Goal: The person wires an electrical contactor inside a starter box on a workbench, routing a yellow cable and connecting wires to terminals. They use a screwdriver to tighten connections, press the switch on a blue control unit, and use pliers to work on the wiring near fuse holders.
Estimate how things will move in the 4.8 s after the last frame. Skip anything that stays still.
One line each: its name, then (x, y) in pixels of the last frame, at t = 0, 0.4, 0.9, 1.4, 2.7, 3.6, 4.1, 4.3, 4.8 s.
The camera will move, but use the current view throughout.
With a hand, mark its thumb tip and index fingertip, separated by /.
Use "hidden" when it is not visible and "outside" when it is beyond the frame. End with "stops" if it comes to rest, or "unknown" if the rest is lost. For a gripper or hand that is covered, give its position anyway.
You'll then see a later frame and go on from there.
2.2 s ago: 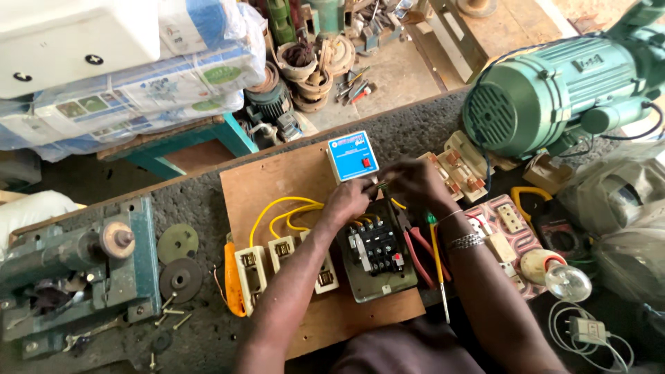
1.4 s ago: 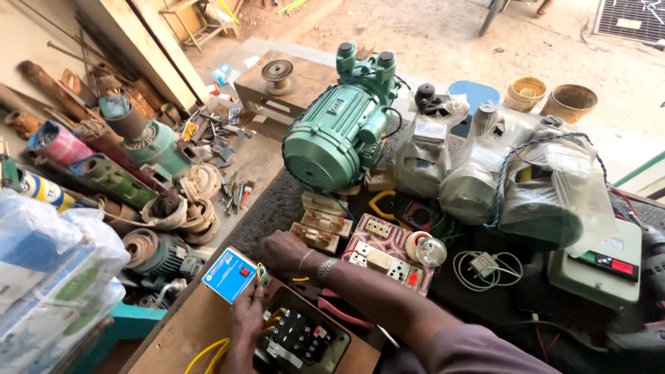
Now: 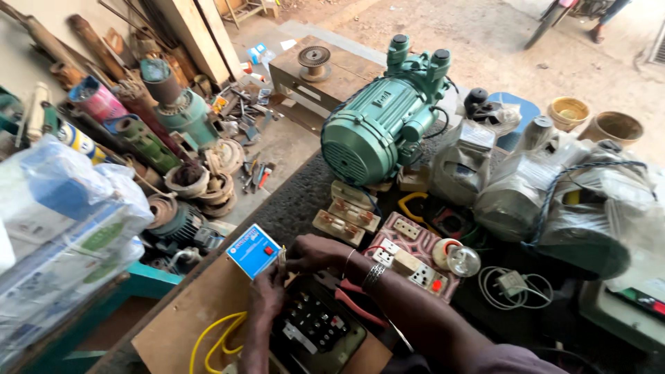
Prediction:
bundle of thin multicoloured wires: (282, 262) (293, 261) (294, 257) (281, 254) (260, 257) (271, 265) (262, 269) (273, 265) (286, 256)
left hand: (282, 269)/(282, 268) (285, 271)/(286, 259) (290, 275)/(291, 258) (284, 258)/(288, 260) (266, 265)/(273, 260) (283, 268)/(284, 263) (261, 258)/(275, 269) (279, 263)/(283, 264) (292, 269)/(288, 264)
right hand: (287, 266)/(292, 269) (304, 254)/(291, 246) (294, 270)/(284, 247) (297, 265)/(292, 250) (280, 280)/(271, 271) (293, 285)/(290, 280) (322, 232)/(322, 238) (305, 238)/(292, 222) (292, 283)/(272, 252)

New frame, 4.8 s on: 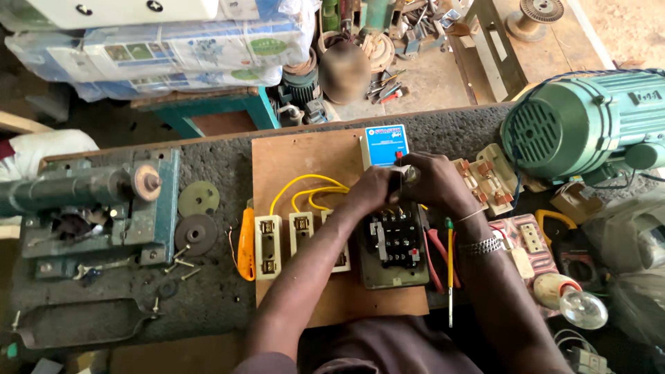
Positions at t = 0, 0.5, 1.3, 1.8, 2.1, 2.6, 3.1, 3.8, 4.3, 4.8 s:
bundle of thin multicoloured wires: (405, 175) (398, 168) (397, 171) (404, 179) (395, 169) (396, 174) (395, 172) (416, 184) (401, 167) (409, 191)
left hand: (397, 188)/(396, 182) (401, 175)/(399, 182) (401, 175)/(396, 181) (405, 191)/(405, 180) (395, 173)/(399, 168) (402, 180)/(396, 179) (403, 178)/(403, 178) (397, 186)/(406, 187) (402, 175)/(400, 177) (363, 163)/(372, 157)
right hand: (398, 199)/(402, 162) (413, 189)/(431, 166) (432, 177)/(459, 144) (397, 188)/(424, 127) (396, 178)/(424, 140) (414, 190)/(432, 150) (431, 185)/(452, 147) (421, 188)/(454, 134) (426, 187)/(435, 151) (420, 187)/(417, 183)

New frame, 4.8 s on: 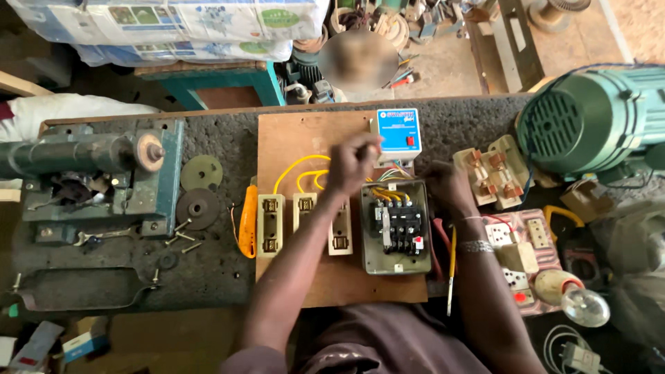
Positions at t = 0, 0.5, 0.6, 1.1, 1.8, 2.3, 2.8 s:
red-handled pliers: (439, 241) (439, 241) (439, 241) (452, 231) (468, 217) (362, 181) (397, 155)
short dark wire piece: (233, 220) (233, 220) (233, 220) (232, 217) (231, 213) (311, 203) (328, 235)
left hand: (371, 145)/(380, 140) (345, 178)/(347, 174) (346, 179)/(345, 175) (324, 248)/(331, 239) (227, 207)/(224, 207) (300, 200)/(292, 202) (316, 219)/(312, 221)
right hand: (426, 174)/(424, 170) (468, 160)/(470, 155) (461, 177)/(462, 171) (444, 259)/(440, 228) (454, 245)/(449, 220) (359, 221)/(362, 200) (371, 177)/(375, 160)

